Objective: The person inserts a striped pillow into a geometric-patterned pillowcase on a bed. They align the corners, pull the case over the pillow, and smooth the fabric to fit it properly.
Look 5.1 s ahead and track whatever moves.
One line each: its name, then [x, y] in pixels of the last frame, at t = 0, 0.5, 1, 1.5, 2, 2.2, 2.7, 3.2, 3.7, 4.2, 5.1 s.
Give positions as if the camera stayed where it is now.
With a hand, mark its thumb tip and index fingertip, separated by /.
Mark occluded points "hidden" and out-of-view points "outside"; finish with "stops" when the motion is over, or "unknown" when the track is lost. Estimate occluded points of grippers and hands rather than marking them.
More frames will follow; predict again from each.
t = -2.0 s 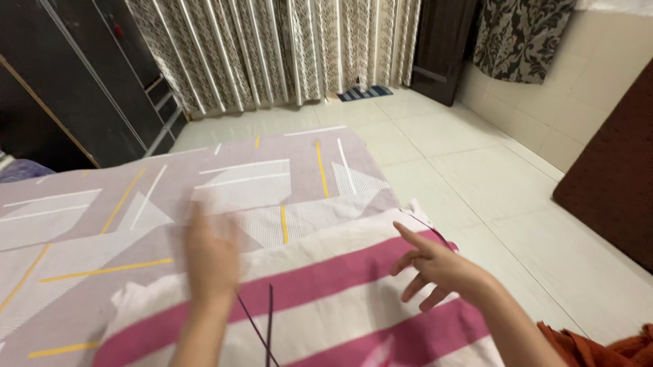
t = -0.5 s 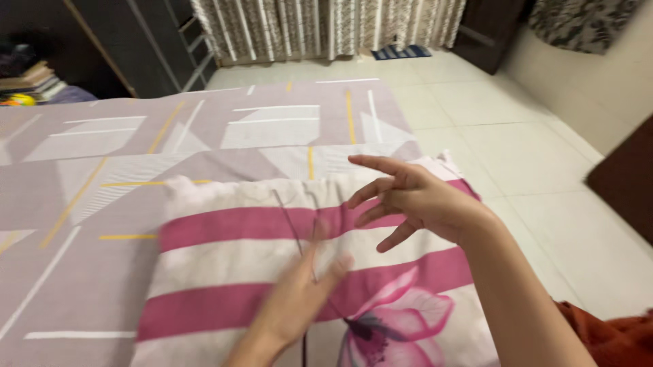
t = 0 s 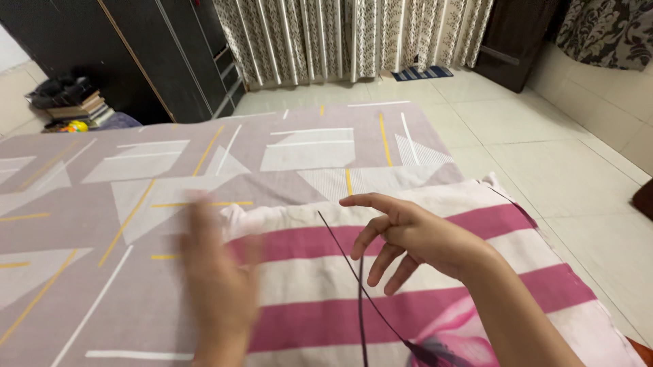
pink and white striped floral pillow: [393, 298] [393, 298] [393, 295] [515, 297] [491, 344] outside [424, 311] [410, 310] [392, 282] [406, 294] [401, 299]
left hand: [289, 257]/[246, 220] [268, 250]/[225, 230] [244, 276]/[234, 288] [398, 37]/[365, 55] [230, 81]/[221, 72] [237, 143]/[210, 99] [374, 295]/[350, 261] [259, 260]/[222, 256] [382, 279]/[365, 246] [439, 291]/[404, 249] [486, 319]/[446, 262]
right hand: [379, 228]/[349, 202] [367, 242]/[334, 215] [362, 251]/[329, 197] [652, 161]/[574, 42] outside [578, 200]/[539, 79] [414, 258]/[392, 231] [429, 269]/[428, 245] [514, 260]/[493, 233] [567, 281]/[541, 231] [625, 301]/[580, 240]

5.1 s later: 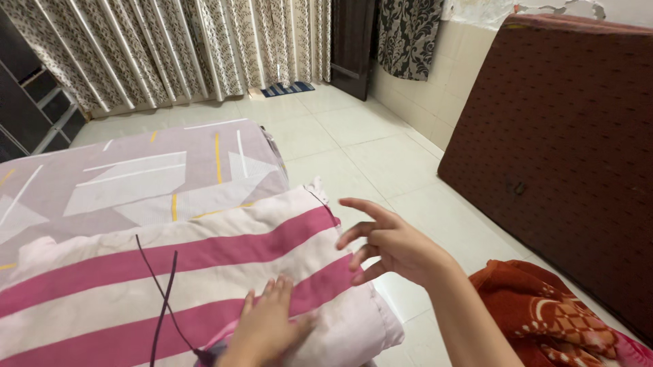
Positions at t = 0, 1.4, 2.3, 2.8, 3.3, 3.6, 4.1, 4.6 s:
pink and white striped floral pillow: [189, 306] [213, 305] [220, 306] [193, 309] [221, 310] [219, 309] [191, 310] [204, 308]
left hand: [306, 293]/[274, 253] [123, 328]/[72, 298] outside/[144, 340] [209, 304]/[198, 285] [287, 315]/[239, 270] [287, 306]/[240, 267] [310, 354]/[284, 299] [333, 343]/[320, 277]
right hand: [365, 245]/[344, 206] [231, 307]/[231, 275] [264, 356]/[254, 315] [249, 285]/[263, 228] [308, 289]/[320, 256] [319, 292]/[320, 254] [309, 313]/[335, 253] [356, 302]/[345, 264]

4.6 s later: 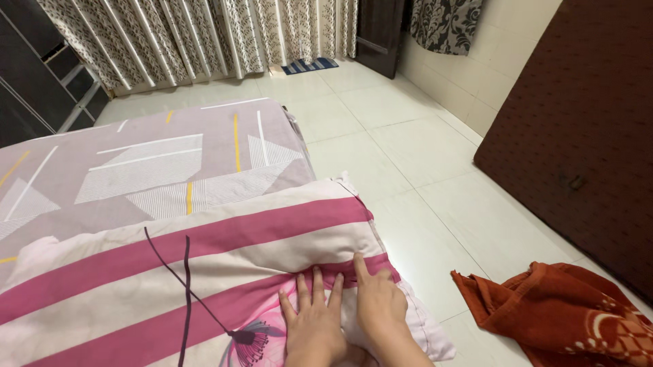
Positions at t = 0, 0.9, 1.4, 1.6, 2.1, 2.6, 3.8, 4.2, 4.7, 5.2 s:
pink and white striped floral pillow: [214, 296] [221, 289] [244, 290] [243, 285] [229, 292] [253, 292] [254, 289] [254, 293] [221, 309] [224, 298]
left hand: [350, 339]/[336, 269] outside/[171, 311] [224, 366]/[177, 295] [228, 366]/[175, 302] outside [158, 365]/[86, 343] [197, 336]/[144, 290] [201, 329]/[150, 281] [219, 364]/[198, 304] [314, 322]/[263, 265]
right hand: [373, 296]/[362, 255] [251, 334]/[235, 292] [250, 327]/[240, 289] [251, 334]/[239, 292] outside/[183, 286] [185, 334]/[181, 288] [184, 301]/[213, 241] [211, 306]/[221, 255] [271, 260]/[303, 217] [317, 272]/[331, 222]

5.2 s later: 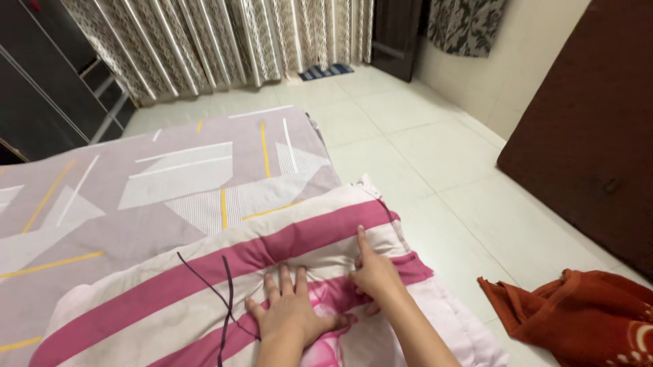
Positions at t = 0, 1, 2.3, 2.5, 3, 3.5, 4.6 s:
pink and white striped floral pillow: [260, 301] [219, 322] [237, 333] [247, 311] [272, 309] [251, 314] [264, 306]
left hand: [352, 328]/[298, 269] [385, 337]/[350, 278] outside/[244, 326] outside/[200, 331] [276, 366]/[216, 306] outside/[210, 359] outside
right hand: [349, 278]/[362, 228] [414, 329]/[408, 260] [351, 301]/[323, 266] [303, 350]/[290, 286] [306, 315]/[312, 262] outside/[256, 308] outside/[244, 326]

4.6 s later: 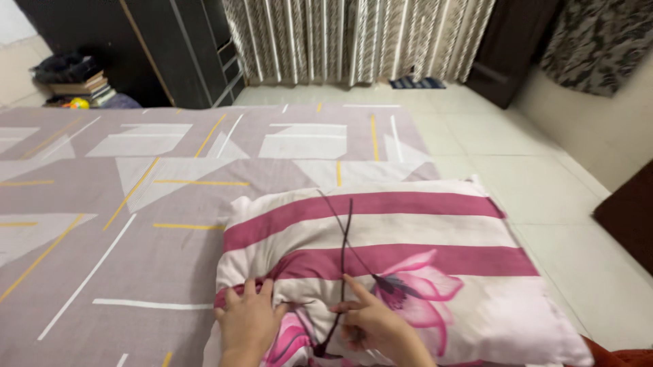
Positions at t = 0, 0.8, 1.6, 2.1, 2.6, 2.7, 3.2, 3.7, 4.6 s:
pink and white striped floral pillow: [367, 263] [378, 272] [374, 263] [353, 266] [347, 272] [347, 271] [336, 258] [333, 268] [356, 260]
left hand: [288, 310]/[268, 281] [331, 263]/[308, 229] [348, 314]/[330, 277] [429, 292]/[385, 233] [435, 294]/[394, 246] [434, 298]/[399, 256] [499, 362]/[481, 293] [507, 346]/[466, 255] [343, 331]/[315, 265]
right hand: [342, 322]/[342, 276] [337, 253]/[345, 207] [421, 251]/[445, 212] [458, 270]/[468, 223] [482, 301]/[475, 264] [501, 319]/[489, 284] [533, 335]/[521, 275] [506, 323]/[507, 282] [390, 315]/[378, 252]

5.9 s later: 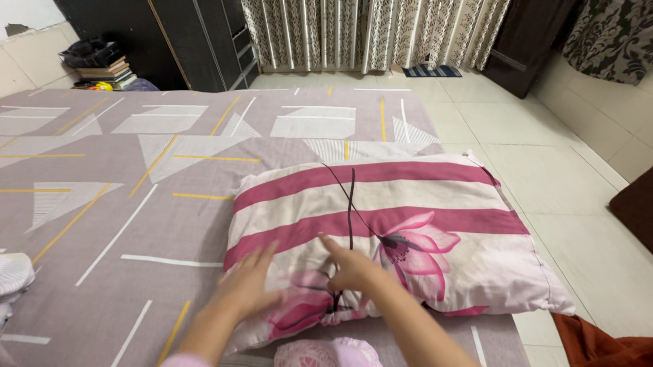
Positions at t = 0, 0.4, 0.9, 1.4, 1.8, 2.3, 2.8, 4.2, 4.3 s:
pink and white striped floral pillow: [367, 232] [366, 243] [361, 234] [364, 224] [378, 80] [424, 219] [358, 219] [360, 229] [363, 232]
left hand: [282, 290]/[268, 243] [268, 286]/[251, 244] [264, 266]/[239, 240] [263, 195]/[250, 204] outside outside [397, 242]/[371, 194] [326, 263]/[297, 228] [326, 262]/[297, 226]
right hand: [334, 289]/[325, 231] [315, 271]/[314, 222] [325, 273]/[325, 239] [344, 252]/[347, 210] [468, 115]/[517, 79] [566, 109]/[593, 43] [422, 233]/[434, 191] [361, 265]/[358, 218] [360, 269]/[357, 218]

